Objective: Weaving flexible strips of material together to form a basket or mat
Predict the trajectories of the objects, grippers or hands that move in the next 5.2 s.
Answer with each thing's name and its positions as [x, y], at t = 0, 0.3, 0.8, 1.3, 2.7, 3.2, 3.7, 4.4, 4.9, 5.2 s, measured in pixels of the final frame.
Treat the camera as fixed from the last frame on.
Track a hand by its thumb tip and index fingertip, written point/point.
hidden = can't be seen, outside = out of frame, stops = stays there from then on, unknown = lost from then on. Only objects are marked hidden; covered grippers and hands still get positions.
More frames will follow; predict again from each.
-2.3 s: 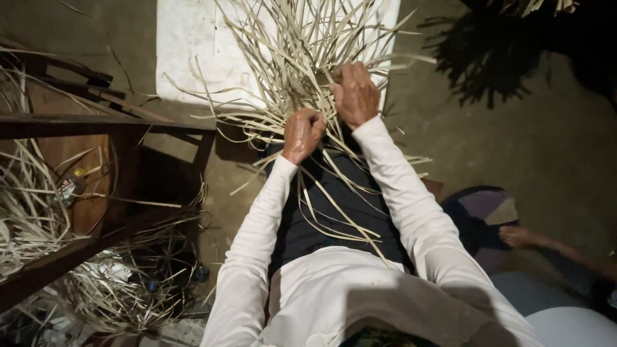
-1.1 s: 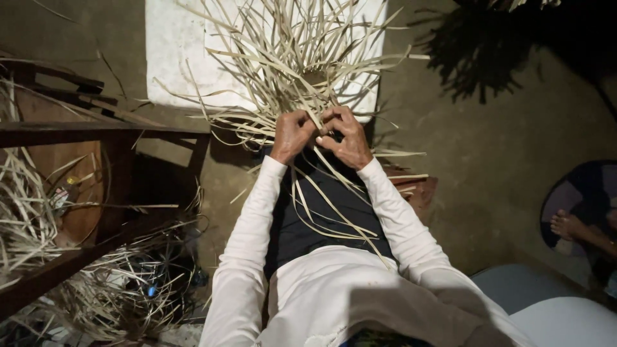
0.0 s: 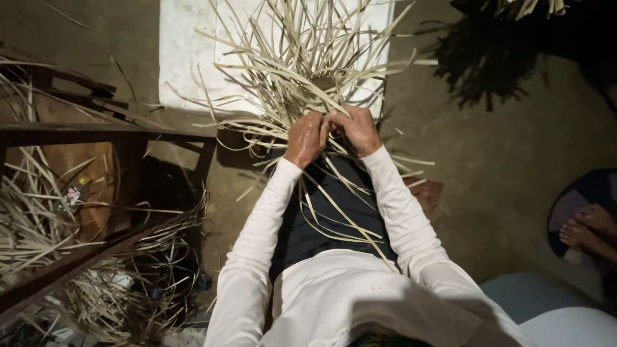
left hand: [326, 124]/[322, 126] [327, 120]/[324, 119] [329, 118]/[325, 124] [328, 120]/[325, 126] [331, 120]/[327, 125] [331, 121]/[329, 125] [334, 120]/[328, 126] [330, 117]/[330, 114] stops
right hand: [330, 109]/[332, 119] [329, 103]/[335, 94] [330, 135]/[339, 127] [336, 134]/[339, 128] [337, 128]/[344, 124] [336, 123]/[339, 121] [338, 110]/[341, 113] [340, 120]/[340, 105] [336, 116]/[342, 104] [346, 109]/[343, 100]

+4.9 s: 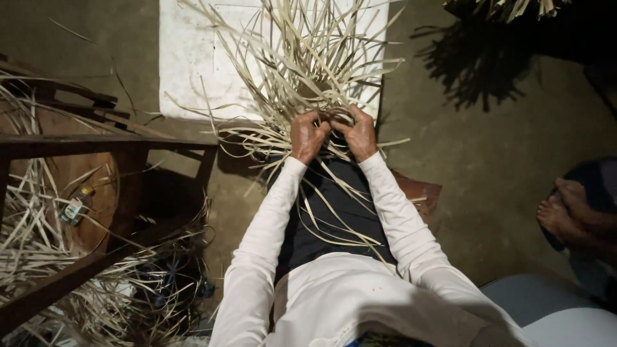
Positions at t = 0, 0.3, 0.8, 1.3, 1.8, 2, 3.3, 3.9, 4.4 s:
left hand: [328, 123]/[326, 123] [328, 127]/[328, 121] [328, 126]/[330, 119] [326, 126]/[325, 127] [330, 127]/[326, 128] [329, 127]/[323, 130] [314, 126]/[314, 131] [323, 123]/[324, 123] [324, 116]/[325, 120]
right hand: [331, 122]/[337, 110] [341, 115]/[337, 107] [334, 117]/[333, 111] [338, 125]/[335, 109] [328, 129]/[336, 114] [331, 124]/[339, 112] [325, 152]/[327, 134] [397, 156]/[398, 131] [443, 163]/[432, 125]

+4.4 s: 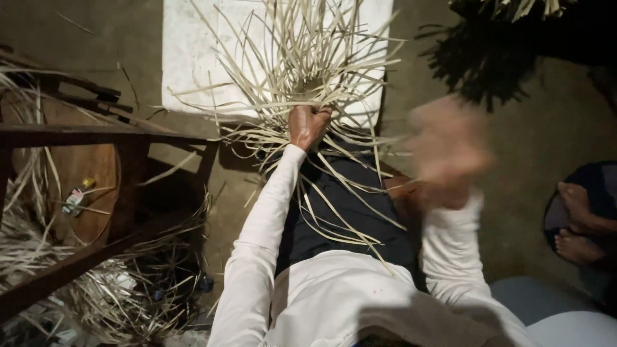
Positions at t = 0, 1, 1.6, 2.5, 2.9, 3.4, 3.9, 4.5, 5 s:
left hand: [327, 110]/[327, 115] [277, 83]/[261, 99] [329, 118]/[319, 120] [331, 114]/[322, 105] [331, 110]/[318, 106] [320, 154]/[313, 153] [320, 120]/[317, 128] [312, 129]/[309, 132] [320, 130]/[319, 127]
right hand: [446, 156]/[436, 118] [331, 152]/[335, 144] [326, 153]/[335, 137] [327, 113]/[335, 110] [263, 192]/[264, 185] [331, 153]/[341, 126] [323, 163]/[334, 134] [316, 128]/[313, 123] [319, 124]/[324, 121]

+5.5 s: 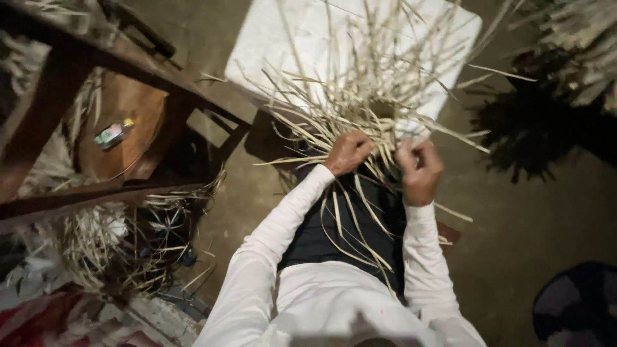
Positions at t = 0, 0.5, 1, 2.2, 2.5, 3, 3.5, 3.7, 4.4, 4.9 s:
right hand: [396, 147]/[401, 149] [381, 156]/[383, 155] [386, 139]/[387, 147] [381, 151]/[390, 156] [384, 160]/[391, 162] [381, 154]/[384, 162] [386, 153]/[387, 153] [394, 140]/[401, 149] [379, 151]/[388, 141] [393, 155]/[397, 151]

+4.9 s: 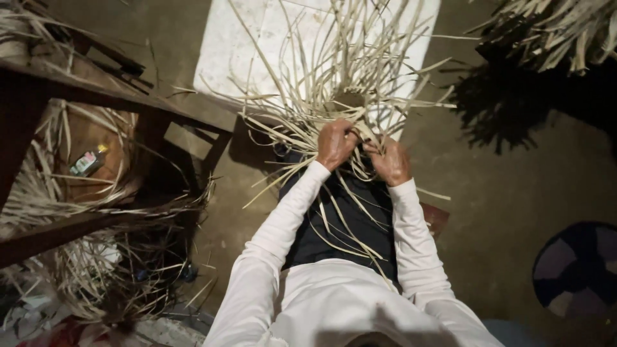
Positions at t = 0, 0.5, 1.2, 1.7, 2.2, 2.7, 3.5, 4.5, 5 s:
left hand: [353, 132]/[353, 134] [359, 140]/[353, 142] [358, 132]/[357, 132] [360, 130]/[354, 132] [364, 130]/[358, 131] [362, 127]/[356, 130] [352, 124]/[350, 120] stops
right hand: [369, 145]/[372, 141] [371, 127]/[370, 133] [366, 151]/[363, 143] [364, 150]/[362, 141] [378, 127]/[374, 116] [374, 110]/[369, 94] [362, 125]/[362, 118] [367, 123]/[373, 130] [364, 131]/[365, 124]

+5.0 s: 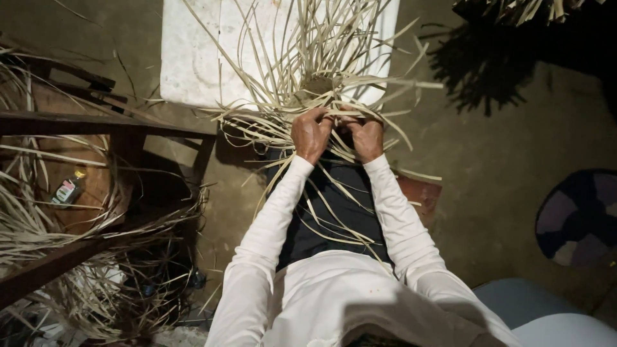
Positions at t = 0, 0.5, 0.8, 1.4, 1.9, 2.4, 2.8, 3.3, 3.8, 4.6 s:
left hand: [329, 114]/[327, 111] [331, 117]/[331, 121] [336, 112]/[331, 124] [316, 128]/[310, 133] [322, 119]/[315, 129] [331, 122]/[321, 130] [326, 119]/[317, 130] [317, 131]/[318, 133] [321, 131]/[320, 131] [326, 133]/[325, 135]
right hand: [339, 118]/[339, 111] [385, 102]/[370, 115] [291, 166]/[289, 161] [282, 183]/[270, 175] [343, 124]/[349, 114] [336, 127]/[344, 119] [339, 127]/[343, 119] [349, 132]/[355, 125] [326, 124]/[324, 118] [325, 144]/[332, 142]

